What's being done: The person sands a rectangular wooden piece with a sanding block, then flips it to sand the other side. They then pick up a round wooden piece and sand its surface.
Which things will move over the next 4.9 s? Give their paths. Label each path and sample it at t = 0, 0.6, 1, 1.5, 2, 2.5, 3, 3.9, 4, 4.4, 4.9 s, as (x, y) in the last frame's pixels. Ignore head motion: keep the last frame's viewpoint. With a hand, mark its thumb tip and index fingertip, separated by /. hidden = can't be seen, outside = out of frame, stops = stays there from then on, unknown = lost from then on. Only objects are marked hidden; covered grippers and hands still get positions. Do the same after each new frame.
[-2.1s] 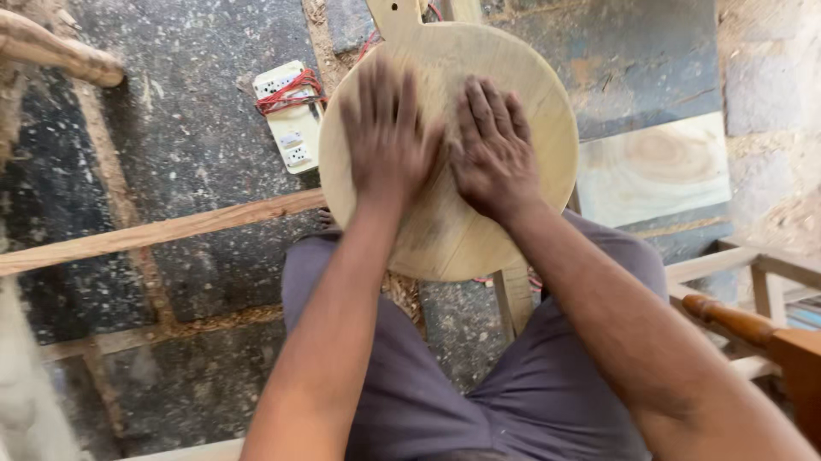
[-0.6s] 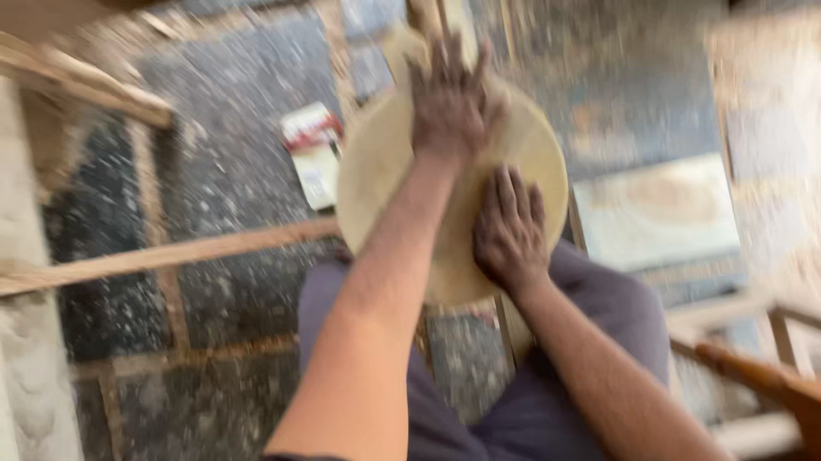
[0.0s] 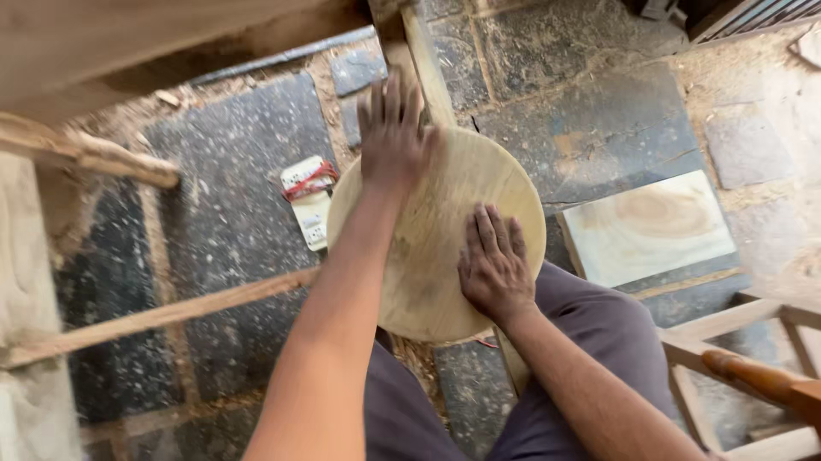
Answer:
small dark piece of sandpaper: hidden hidden hidden (377, 107) (385, 111) (379, 110) (385, 106) (384, 109) (391, 96) (381, 108) (384, 109)
left hand: (439, 122)/(413, 81) (426, 127)/(409, 119) (420, 114)/(401, 112) (393, 116)/(372, 102) (392, 117)/(383, 112) (378, 109)/(363, 110) (380, 109)/(356, 115) (392, 110)/(378, 91) (378, 114)/(368, 108) (382, 112)/(368, 105) (368, 122)/(358, 122)
right hand: (463, 254)/(475, 213) (458, 265)/(467, 222) (461, 268)/(468, 226) (452, 267)/(459, 226) (444, 269)/(452, 224) (441, 269)/(446, 226) stops

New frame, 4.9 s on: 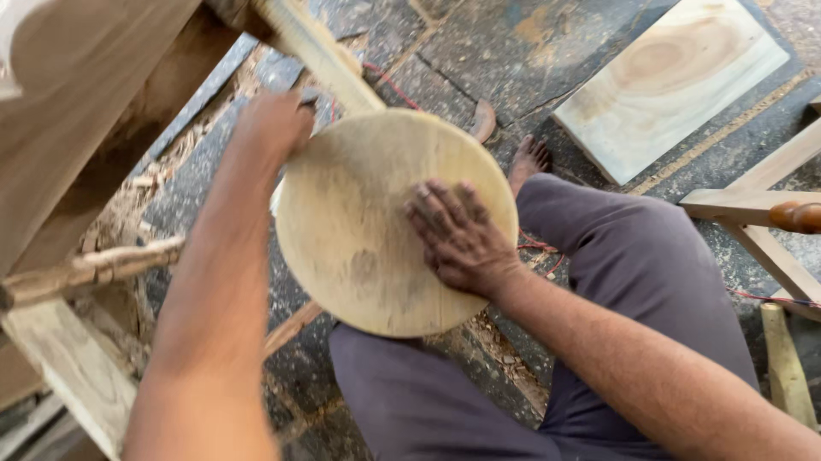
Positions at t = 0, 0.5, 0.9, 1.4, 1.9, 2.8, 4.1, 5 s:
round wooden board with handle and feet: (395, 223) (397, 222) (398, 224) (400, 226) (400, 228) (417, 215) (416, 207) (419, 197)
small dark piece of sandpaper: (307, 102) (309, 104) (291, 111) (279, 92) (271, 96) (296, 145) (319, 120) (260, 245)
left hand: (297, 126)/(290, 129) (303, 127)/(296, 130) (295, 113)/(279, 108) (283, 94)/(271, 112) (272, 96)/(267, 113) (272, 96)/(306, 107) (333, 101)/(331, 128) (255, 251)/(269, 218)
right hand: (429, 247)/(411, 204) (433, 245)/(411, 204) (431, 245)/(413, 204) (433, 249)/(415, 207) (435, 249)/(418, 208) (451, 229)/(434, 189) (445, 212)/(447, 161) (492, 262)/(446, 276)

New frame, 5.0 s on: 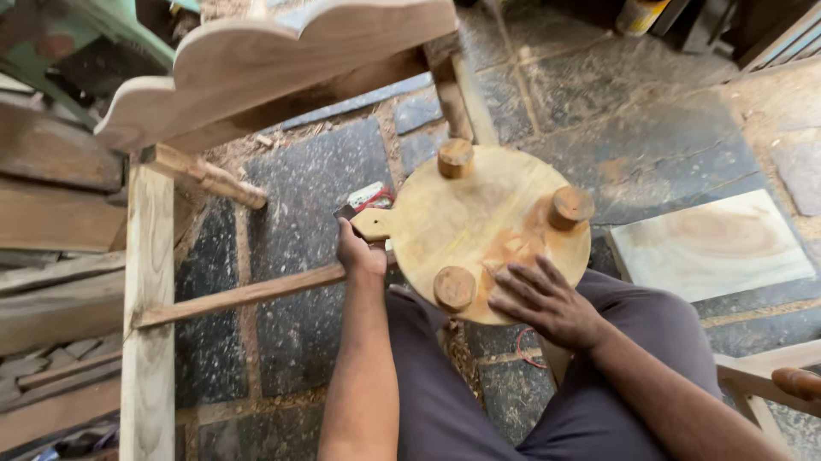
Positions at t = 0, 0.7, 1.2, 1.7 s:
small dark piece of sandpaper: (346, 214) (368, 241) (385, 261) (376, 230)
left hand: (341, 216)/(363, 200) (399, 259)/(391, 240) (394, 251)/(380, 257) (386, 239)/(377, 251)
right hand: (526, 308)/(488, 294) (480, 205)/(483, 180) (486, 218)/(486, 198) (485, 217)/(484, 194)

